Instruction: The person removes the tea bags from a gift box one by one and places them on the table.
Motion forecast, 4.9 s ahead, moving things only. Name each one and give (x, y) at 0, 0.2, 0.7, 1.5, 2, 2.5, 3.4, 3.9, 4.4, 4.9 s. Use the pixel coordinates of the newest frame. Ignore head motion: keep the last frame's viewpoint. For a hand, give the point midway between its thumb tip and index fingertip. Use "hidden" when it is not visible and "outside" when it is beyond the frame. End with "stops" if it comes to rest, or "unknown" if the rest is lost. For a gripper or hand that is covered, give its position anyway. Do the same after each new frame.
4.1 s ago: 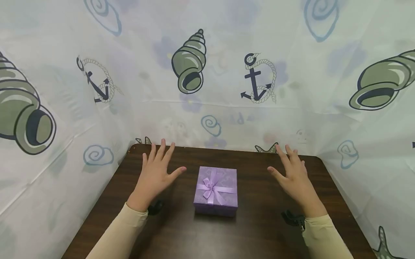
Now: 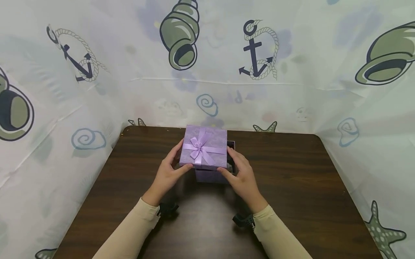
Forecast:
purple gift box lid with bow: (204, 147) (194, 145) (168, 145) (165, 153) (166, 155) stops
left hand: (183, 153) (172, 152) (147, 152) (144, 154) (146, 156) (144, 159) (142, 155) (142, 154) (148, 151) (182, 141)
right hand: (217, 158) (207, 157) (181, 154) (172, 174) (175, 173) (175, 173) (172, 175) (171, 174) (202, 149) (211, 144)

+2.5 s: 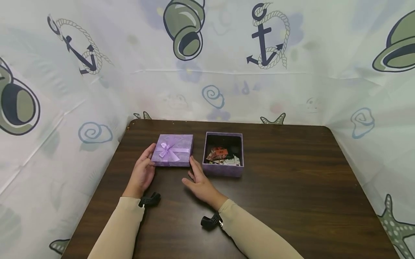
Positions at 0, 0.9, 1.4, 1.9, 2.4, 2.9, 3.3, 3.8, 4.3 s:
left hand: (150, 153) (148, 149) (148, 148) (153, 145) (188, 135) (210, 145) (210, 147) unknown
right hand: (181, 167) (178, 170) (177, 168) (209, 143) (218, 137) (216, 139) (216, 141) (213, 143) (209, 145)

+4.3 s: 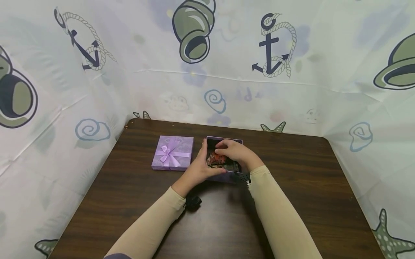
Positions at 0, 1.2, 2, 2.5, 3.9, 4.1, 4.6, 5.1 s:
red and black tea bag: (218, 158) (214, 159) (215, 150) (216, 146) (254, 150) (260, 148) (268, 146) (268, 150)
right hand: (210, 149) (208, 160) (211, 147) (213, 147) (249, 149) (257, 148) (267, 146) (266, 150)

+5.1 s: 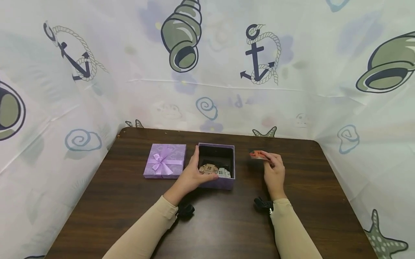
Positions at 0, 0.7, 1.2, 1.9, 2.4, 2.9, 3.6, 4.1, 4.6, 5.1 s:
red and black tea bag: (259, 155) (254, 158) (253, 157) (253, 158) (249, 158) (248, 157) (249, 153) stops
right hand: (257, 154) (252, 159) (248, 159) (247, 160) (244, 163) (244, 162) (248, 152) (225, 145) (206, 149) (202, 154)

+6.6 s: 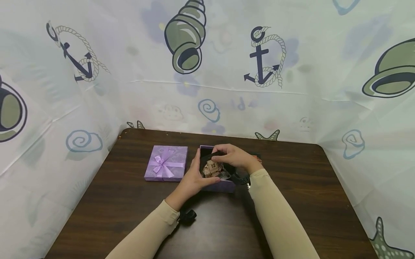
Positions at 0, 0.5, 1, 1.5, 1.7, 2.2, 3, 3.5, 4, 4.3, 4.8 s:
beige and black tea bag: (212, 168) (209, 164) (216, 159) (234, 154) (239, 151) (255, 155) (277, 159) stops
right hand: (207, 160) (206, 158) (213, 156) (235, 153) (238, 156) (255, 157) (279, 157) (276, 160) (275, 163) (273, 163) (272, 162)

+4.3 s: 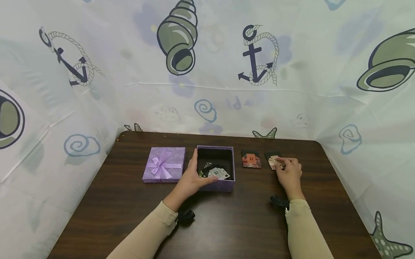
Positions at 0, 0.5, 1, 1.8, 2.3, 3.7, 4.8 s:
right hand: (271, 161) (269, 161) (270, 160) (285, 161) (278, 159) (210, 160) (203, 165)

